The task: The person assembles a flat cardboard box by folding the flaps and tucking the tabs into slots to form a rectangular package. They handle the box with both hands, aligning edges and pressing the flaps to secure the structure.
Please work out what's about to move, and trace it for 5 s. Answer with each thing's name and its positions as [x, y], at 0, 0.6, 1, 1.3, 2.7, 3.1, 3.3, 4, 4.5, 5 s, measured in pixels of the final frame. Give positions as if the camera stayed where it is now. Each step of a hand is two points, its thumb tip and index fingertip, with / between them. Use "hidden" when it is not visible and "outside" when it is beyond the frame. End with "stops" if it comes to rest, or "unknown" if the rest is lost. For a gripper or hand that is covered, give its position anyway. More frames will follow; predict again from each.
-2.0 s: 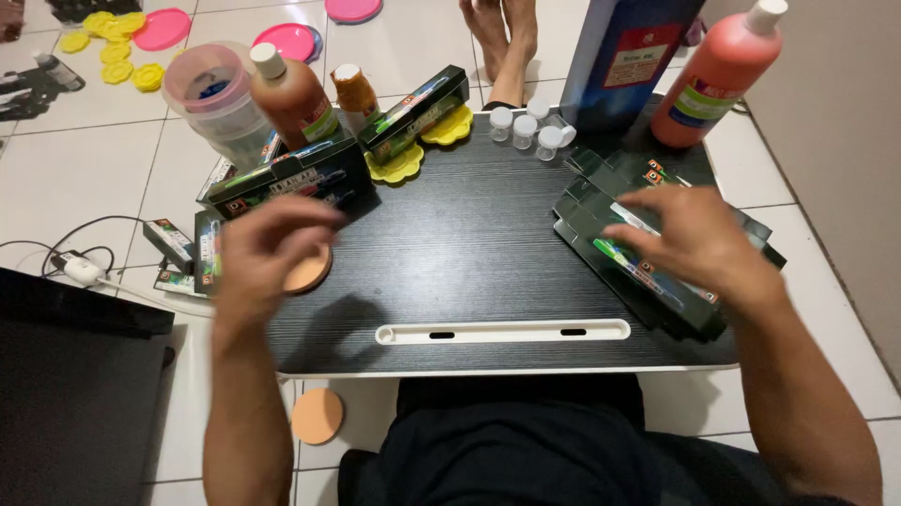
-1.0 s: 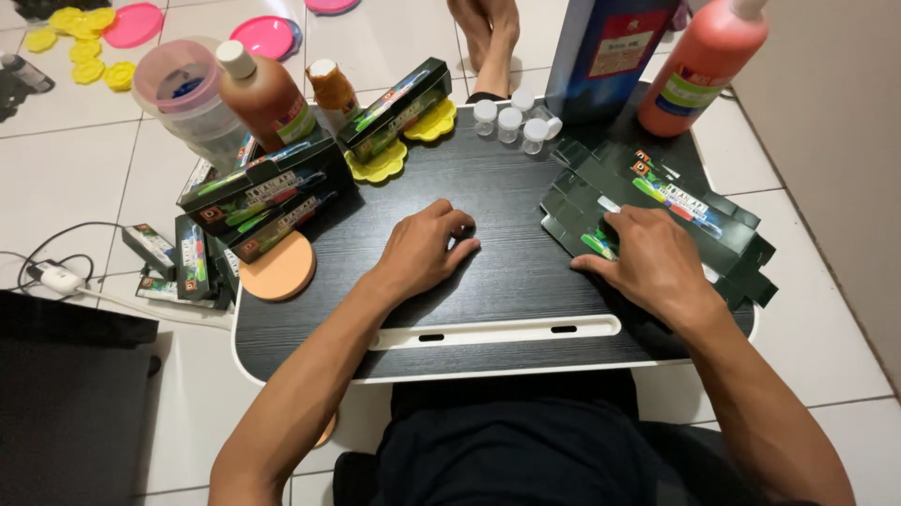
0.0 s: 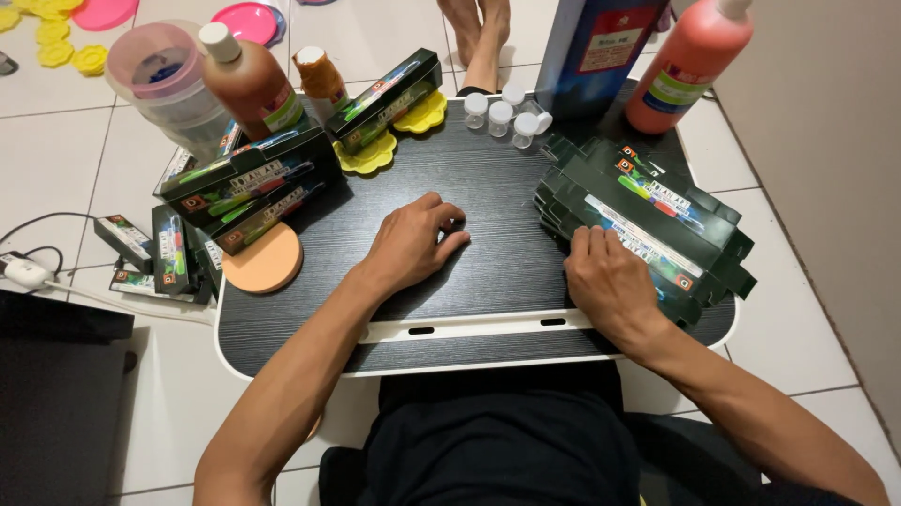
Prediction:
dark green printed cardboard box blank with white inside: [643, 231] [643, 231] [643, 231] [643, 228] [643, 228] [651, 195] [648, 133] [428, 203] stops
left hand: [466, 236]/[461, 219] [465, 236]/[462, 220] [464, 236]/[459, 221] [464, 236]/[457, 223] [464, 236]/[457, 222] [464, 233]/[457, 224] [471, 210]/[463, 200] [417, 234]/[421, 237] [439, 272]/[426, 258] [433, 248]/[441, 242]
right hand: [577, 252]/[586, 234] [579, 248]/[585, 243] [629, 214]/[654, 190] [636, 216]/[680, 179] [640, 212]/[676, 170] [691, 149]/[704, 128] [725, 100]/[768, 80] [590, 150]/[592, 132] [479, 243]/[486, 250] [476, 232]/[476, 237]

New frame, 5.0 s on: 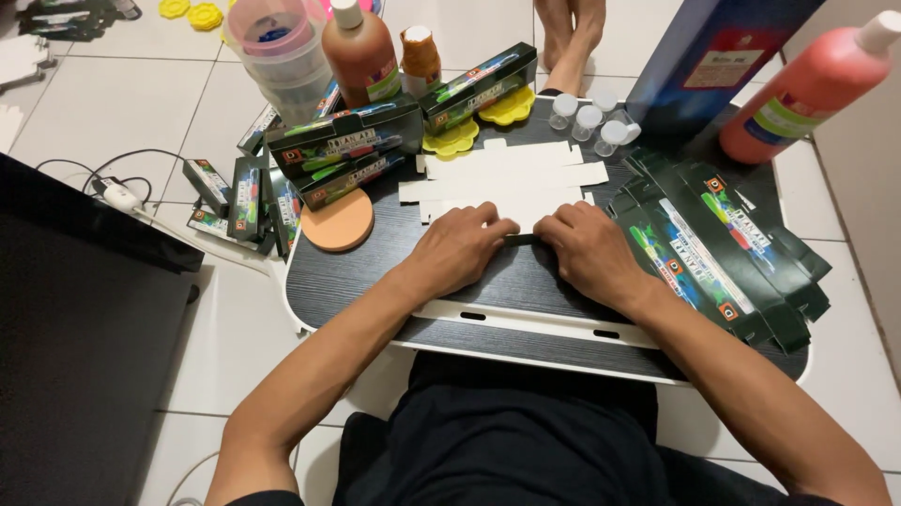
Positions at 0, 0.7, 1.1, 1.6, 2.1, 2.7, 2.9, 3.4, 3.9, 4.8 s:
left hand: [502, 239]/[510, 234] [521, 280]/[519, 244] [514, 283]/[512, 245] [520, 281]/[515, 244] [507, 284]/[481, 248] [492, 282]/[456, 250] [493, 281]/[453, 250] [495, 258]/[483, 229] [492, 218]/[494, 178] [523, 266]/[523, 229]
right hand: [544, 231]/[544, 236] [538, 273]/[528, 244] [533, 280]/[530, 242] [531, 281]/[530, 243] [542, 277]/[550, 244] [550, 275]/[567, 241] [554, 268]/[573, 239] [562, 244]/[565, 236] [563, 217]/[572, 196] [535, 269]/[533, 232]

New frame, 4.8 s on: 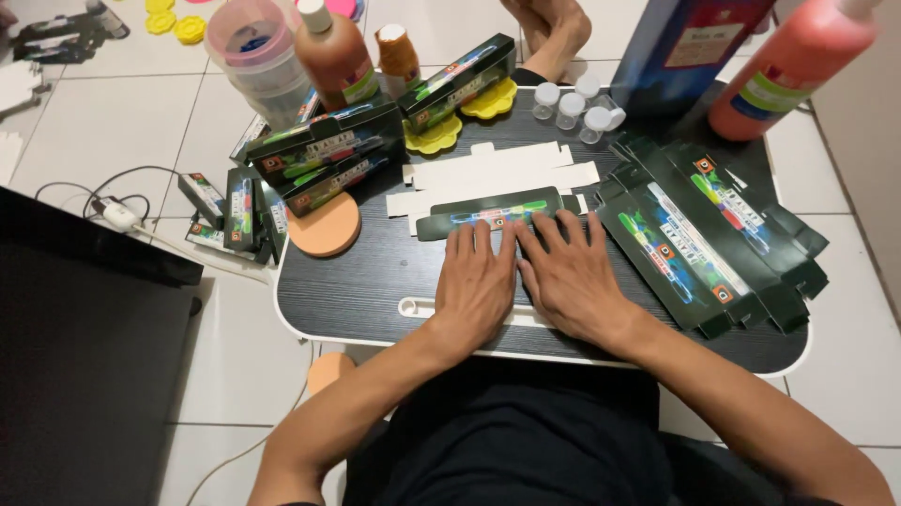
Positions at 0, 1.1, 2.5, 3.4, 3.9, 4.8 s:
left hand: [510, 260]/[508, 224] [538, 271]/[511, 220] [501, 243]/[480, 196] [480, 216]/[472, 180] [474, 189]/[472, 166] [501, 251]/[492, 215]
right hand: [522, 263]/[519, 226] [542, 248]/[557, 221] [536, 243]/[555, 211] [549, 194]/[551, 161] [538, 180]/[549, 146] [512, 251]/[509, 215]

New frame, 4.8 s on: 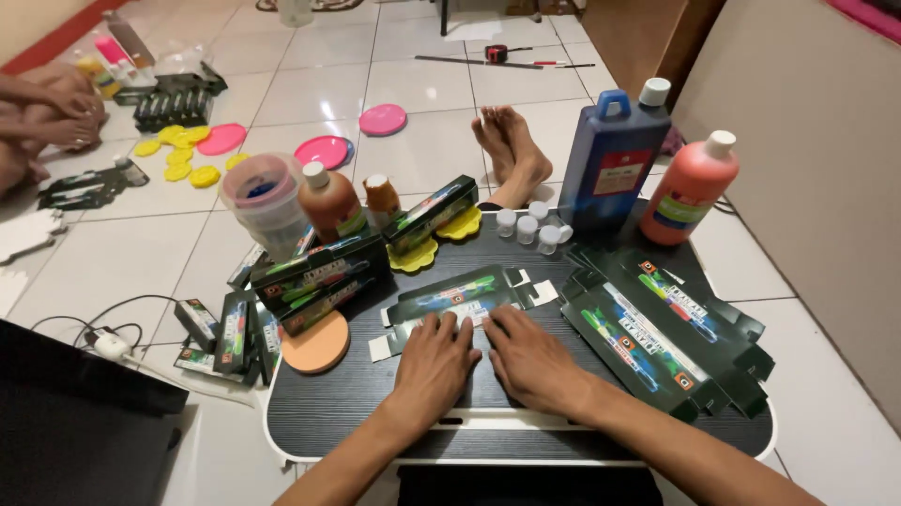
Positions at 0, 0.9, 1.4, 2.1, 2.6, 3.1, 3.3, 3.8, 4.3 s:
dark green printed cardboard box blank with white inside: [459, 305] [455, 309] [458, 309] [460, 307] [462, 306] [463, 299] [464, 303] [481, 314] [489, 312]
left hand: [479, 355]/[469, 322] [502, 360]/[476, 321] [493, 362]/[468, 327] [458, 365]/[420, 344] [457, 358]/[416, 346] [465, 318]/[440, 271] [457, 328]/[439, 278] [494, 308]/[504, 286] [478, 383]/[498, 319]
right hand: [488, 354]/[483, 321] [499, 341]/[499, 316] [501, 346]/[493, 320] [503, 328]/[513, 317] [505, 324]/[527, 321] [502, 327]/[526, 318] [504, 325]/[518, 302] [491, 327]/[493, 291] [533, 313]/[523, 295]

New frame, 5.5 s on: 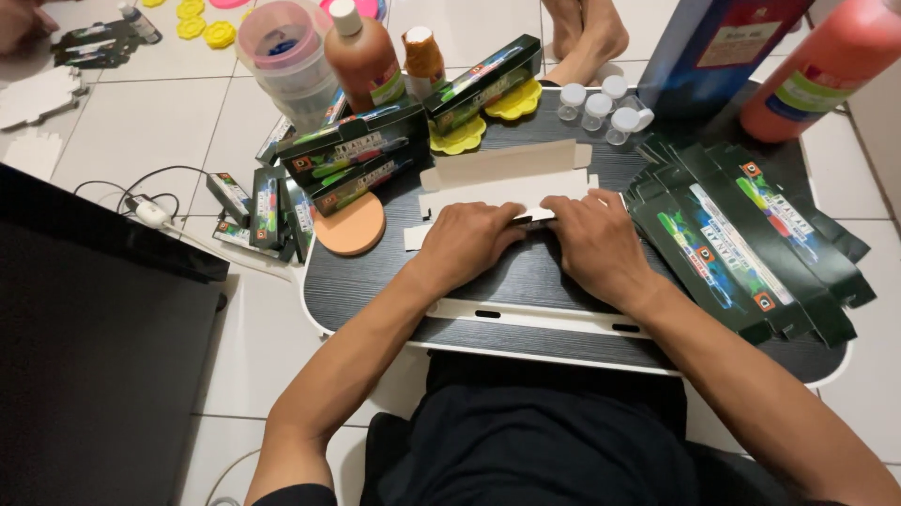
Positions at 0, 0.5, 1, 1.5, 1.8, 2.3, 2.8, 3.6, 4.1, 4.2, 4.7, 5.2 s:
left hand: [521, 235]/[516, 216] [529, 216]/[526, 193] [531, 260]/[531, 231] [535, 275]/[527, 235] [528, 270]/[523, 235] [515, 269]/[489, 240] [508, 258]/[477, 236] [502, 258]/[500, 232] [511, 263]/[492, 233] [526, 264]/[521, 224] [505, 271]/[505, 236] [473, 260]/[456, 253]
right hand: [554, 219]/[543, 203] [545, 206]/[540, 198] [539, 254]/[537, 229] [546, 264]/[540, 230] [545, 262]/[548, 227] [558, 254]/[563, 224] [546, 239]/[562, 230] [551, 243]/[561, 226] [539, 248]/[542, 224] [538, 248]/[544, 225] [542, 247]/[558, 230] [562, 236]/[585, 233]

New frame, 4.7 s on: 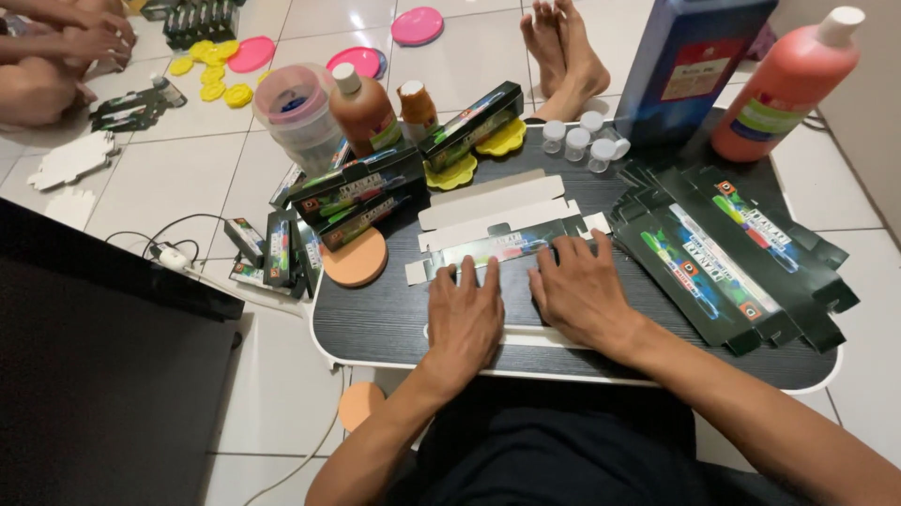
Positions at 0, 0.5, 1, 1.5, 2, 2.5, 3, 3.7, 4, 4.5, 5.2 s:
dark green printed cardboard box blank with white inside: [501, 226] [500, 225] [506, 223] [500, 221] [494, 223] [494, 224] [504, 210] [502, 229] [533, 195] [532, 206] [546, 202]
left hand: [497, 296]/[494, 263] [467, 287]/[450, 281] [484, 243]/[455, 249] [508, 222]/[501, 212] [514, 256]/[500, 226] [517, 255]/[510, 243] [516, 237]/[504, 239] [507, 220]/[506, 197] [526, 207]/[516, 191] [477, 172]/[440, 128] [471, 165]/[459, 152]
right hand: [530, 271]/[544, 255] [548, 260]/[570, 256] [545, 257]/[569, 259] [546, 232]/[566, 228] [546, 237]/[551, 218] [546, 237]/[557, 221] [555, 217]/[571, 212] [557, 191]/[593, 149] [514, 257]/[531, 176] [565, 236]/[544, 177] [584, 183]/[586, 196]

